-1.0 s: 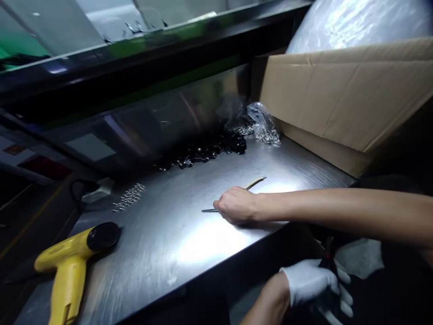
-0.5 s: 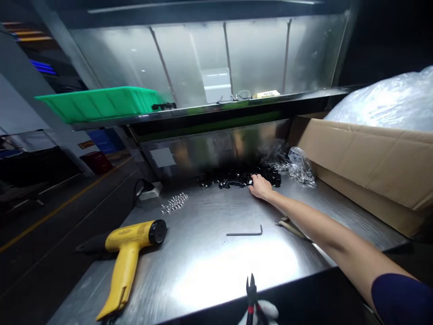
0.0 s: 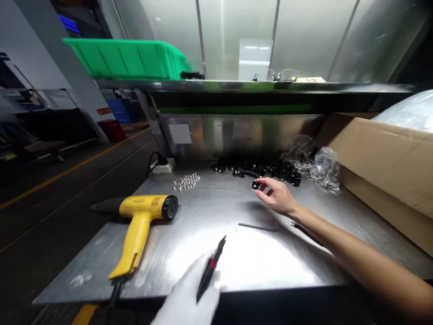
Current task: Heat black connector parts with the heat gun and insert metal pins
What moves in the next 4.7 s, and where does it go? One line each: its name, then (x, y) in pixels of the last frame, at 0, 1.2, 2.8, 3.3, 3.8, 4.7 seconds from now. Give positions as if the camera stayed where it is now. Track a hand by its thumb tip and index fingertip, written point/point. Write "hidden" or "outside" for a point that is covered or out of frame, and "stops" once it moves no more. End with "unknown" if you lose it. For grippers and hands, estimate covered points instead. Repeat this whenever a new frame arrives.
red and black handled pliers: hidden (224, 253) (226, 258) (227, 258) (227, 256) outside
black plastic connector part: (258, 186) (243, 243) (240, 247) (239, 249) (238, 245) (112, 300)
right hand: (255, 190)/(255, 182) (247, 253)/(239, 239) (243, 256)/(235, 242) (244, 258)/(234, 245) (244, 255)/(234, 237) (225, 241)/(223, 236)

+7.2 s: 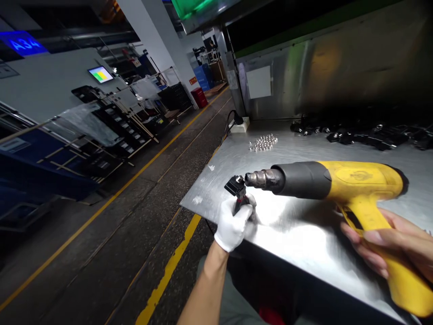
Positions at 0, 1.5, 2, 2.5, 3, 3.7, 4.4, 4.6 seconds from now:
small metal pin insert: (239, 180) (240, 181) (240, 182) (241, 183) (239, 184) (236, 184) (237, 184) (229, 182)

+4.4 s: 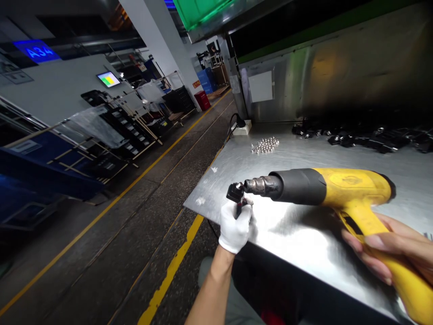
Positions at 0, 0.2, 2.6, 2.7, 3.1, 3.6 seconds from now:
red and black handled pliers: (239, 207) (238, 204) (231, 223) stops
black plastic connector part: (235, 192) (229, 188) (240, 201) stops
yellow heat gun: (345, 189) (347, 189) hidden (356, 188) stops
small metal pin insert: (239, 186) (231, 183) (245, 203) stops
left hand: (251, 205)/(253, 207) (252, 213)/(253, 214) (226, 233)/(235, 253) stops

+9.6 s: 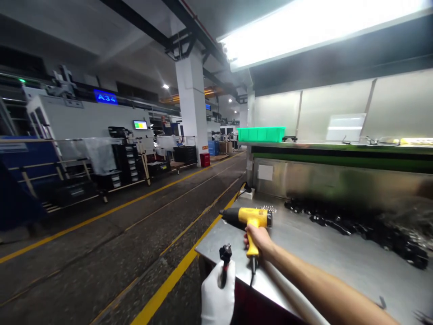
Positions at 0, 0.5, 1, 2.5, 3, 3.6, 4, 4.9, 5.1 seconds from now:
red and black handled pliers: (224, 269) (267, 263) (303, 262) (301, 275) (303, 269) (303, 271) (308, 274) (309, 279) (308, 280)
black plastic connector part: (225, 252) (271, 249) (317, 261) (312, 289) (313, 277) (314, 284) (317, 291) (318, 297) (318, 300)
L-shaped hex key: hidden hidden (346, 276) (355, 283) (353, 275) (356, 278) (361, 283) (367, 290) (367, 292)
small metal pin insert: (262, 243) (275, 245) (321, 258) (318, 294) (318, 291) (319, 288) (323, 295) (342, 292) (342, 296)
left hand: (234, 263)/(237, 272) (279, 271)/(271, 273) (310, 267)/(302, 266) (310, 280)/(296, 276) (308, 274)/(299, 272) (311, 277)/(301, 272) (318, 281)/(303, 277) (316, 284)/(305, 281) (312, 285)/(309, 282)
right hand: (243, 224)/(243, 226) (279, 229)/(281, 230) (356, 283)/(357, 282) (367, 291)/(362, 294) (363, 284)/(378, 303) (369, 286)/(380, 304) (375, 292)/(399, 317) (380, 297)/(409, 323) (381, 300)/(399, 323)

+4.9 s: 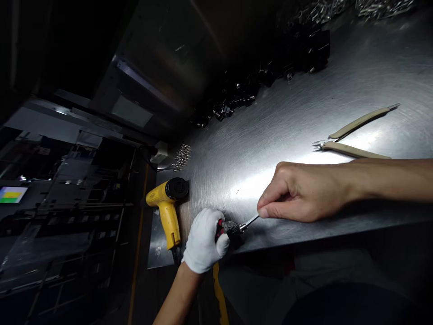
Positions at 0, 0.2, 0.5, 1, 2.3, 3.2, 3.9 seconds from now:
red and black handled pliers: (223, 227) (222, 229) (221, 229) (224, 231) hidden hidden (251, 183)
black plastic connector part: (235, 237) (236, 239) (234, 240) (238, 245) (230, 199) (227, 160) (228, 160)
L-shaped hex key: (254, 219) (254, 223) (252, 225) (252, 230) (245, 187) (248, 165) (252, 144)
small metal pin insert: (242, 228) (243, 232) (239, 236) (241, 239) (232, 188) (230, 146) (229, 135)
left hand: (227, 230)/(223, 229) (227, 231)/(225, 228) (226, 233)/(224, 229) (228, 236)/(227, 231) (232, 207)/(246, 206) (239, 171)/(263, 174) (234, 176)/(277, 193)
right hand: (267, 215)/(297, 218) (268, 219)/(288, 229) (266, 219)/(275, 232) (263, 224)/(275, 234) (253, 184)/(256, 201) unknown

